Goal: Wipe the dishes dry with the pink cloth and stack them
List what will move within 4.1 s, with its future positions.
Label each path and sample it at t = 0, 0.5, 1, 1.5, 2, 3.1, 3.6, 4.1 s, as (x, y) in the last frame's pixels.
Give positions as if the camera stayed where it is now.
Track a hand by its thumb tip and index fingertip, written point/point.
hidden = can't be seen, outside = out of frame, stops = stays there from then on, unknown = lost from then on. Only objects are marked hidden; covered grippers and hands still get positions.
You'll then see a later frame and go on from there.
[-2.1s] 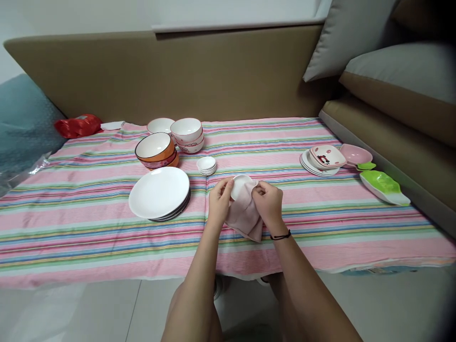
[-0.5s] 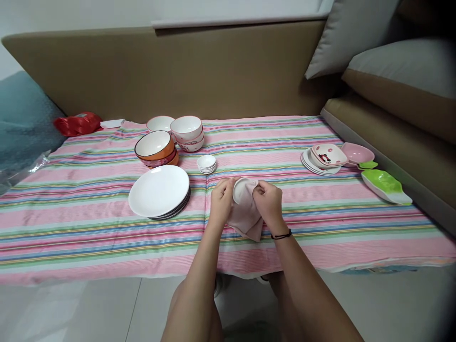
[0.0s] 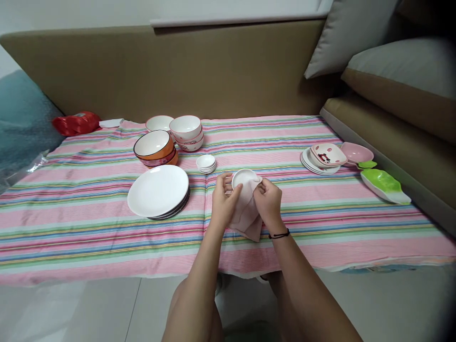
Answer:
small white dish: (244, 181) (243, 185) (244, 186) (245, 185) (245, 190) (246, 186) (240, 182) (239, 189)
left hand: (240, 183)/(237, 176) (238, 185)/(239, 175) (237, 181)/(239, 181) (240, 181)/(239, 177) (242, 183)/(246, 178) (243, 184)/(241, 197) (239, 183)/(239, 196) (233, 183)/(242, 181)
right hand: (257, 188)/(259, 194) (257, 189)/(260, 195) (258, 188)/(263, 196) (260, 187)/(258, 192) (257, 188)/(253, 192) (255, 181)/(259, 182) (245, 185)/(249, 171) (239, 192)/(243, 185)

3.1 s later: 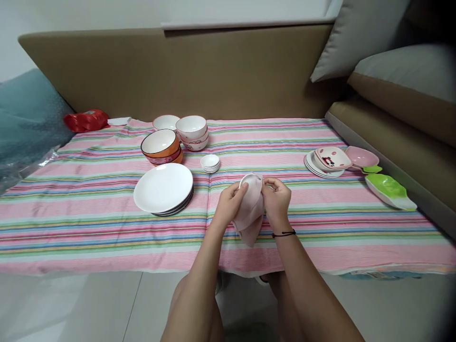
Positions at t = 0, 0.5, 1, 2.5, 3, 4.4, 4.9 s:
left hand: (247, 184)/(243, 196) (242, 182)/(242, 195) (237, 183)/(245, 181) (240, 185)/(244, 185) (241, 190)/(244, 192) (244, 190)/(247, 180) (245, 191)/(247, 181)
right hand: (258, 181)/(262, 182) (248, 185)/(252, 171) (242, 191)/(246, 185) (249, 192)/(245, 181) (247, 192)/(248, 177) (251, 186)/(255, 188) (250, 186)/(255, 188)

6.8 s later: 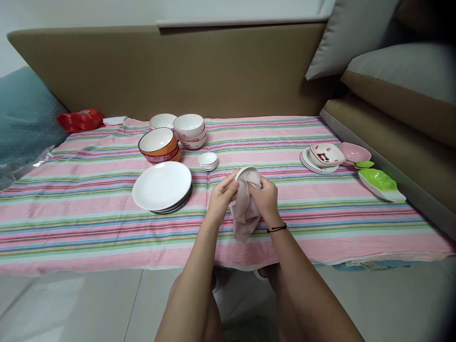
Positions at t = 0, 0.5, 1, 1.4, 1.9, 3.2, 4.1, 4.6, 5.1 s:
small white dish: (247, 179) (239, 199) (240, 183) (239, 189) (232, 180) (242, 185) (241, 186) (240, 189) (236, 185)
left hand: (240, 182)/(239, 170) (236, 181)/(235, 199) (234, 181)/(235, 179) (234, 179)/(238, 182) (226, 174)/(238, 180) (248, 194)/(240, 171) (236, 186)/(237, 184) (235, 188)/(236, 197) (228, 184)/(229, 185)
right hand: (245, 181)/(252, 189) (242, 187)/(255, 196) (248, 181)/(255, 191) (243, 183)/(255, 195) (243, 181)/(245, 190) (253, 174)/(234, 173) (244, 180)/(244, 182) (252, 189)/(238, 179) (247, 183)/(243, 175)

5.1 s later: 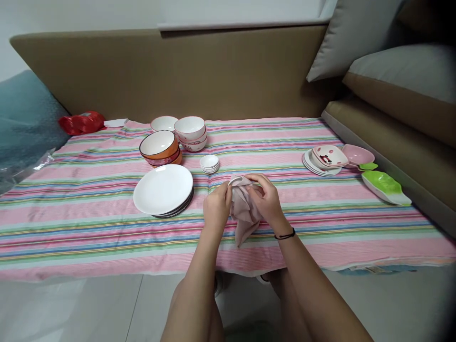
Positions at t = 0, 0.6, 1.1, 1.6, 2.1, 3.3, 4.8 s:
small white dish: (238, 188) (238, 188) (243, 191) (246, 193) (240, 186) (244, 184) (271, 173)
left hand: (230, 188)/(231, 188) (231, 187)/(231, 188) (235, 188)/(237, 195) (240, 193)/(241, 195) (241, 185)/(240, 194) (240, 186)/(237, 192) (243, 180)/(247, 187)
right hand: (249, 186)/(245, 178) (249, 187)/(251, 198) (253, 185)/(246, 185) (256, 186)/(249, 185) (252, 185)/(251, 194) (253, 183)/(259, 196) (279, 176)/(278, 177)

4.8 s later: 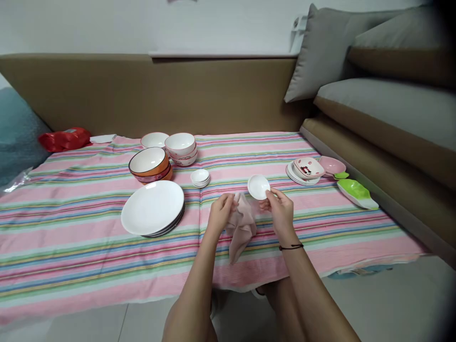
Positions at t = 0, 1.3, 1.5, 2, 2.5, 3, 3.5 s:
small white dish: (259, 187) (303, 166) (309, 163) (311, 165) (307, 164) stops
left hand: (234, 195)/(238, 200) (237, 204)/(241, 208) (234, 203)/(237, 210) (229, 203)/(232, 210) (225, 204)/(228, 210) stops

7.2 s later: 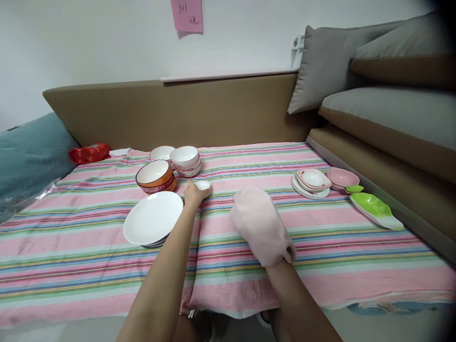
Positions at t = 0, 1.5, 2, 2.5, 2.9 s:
pink cloth: hidden hidden (245, 232) (245, 237) (232, 224)
small white dish: (202, 185) (227, 215) (216, 213) stops
left hand: (211, 189)/(193, 180) (217, 214)/(218, 207) (208, 210)/(210, 204) stops

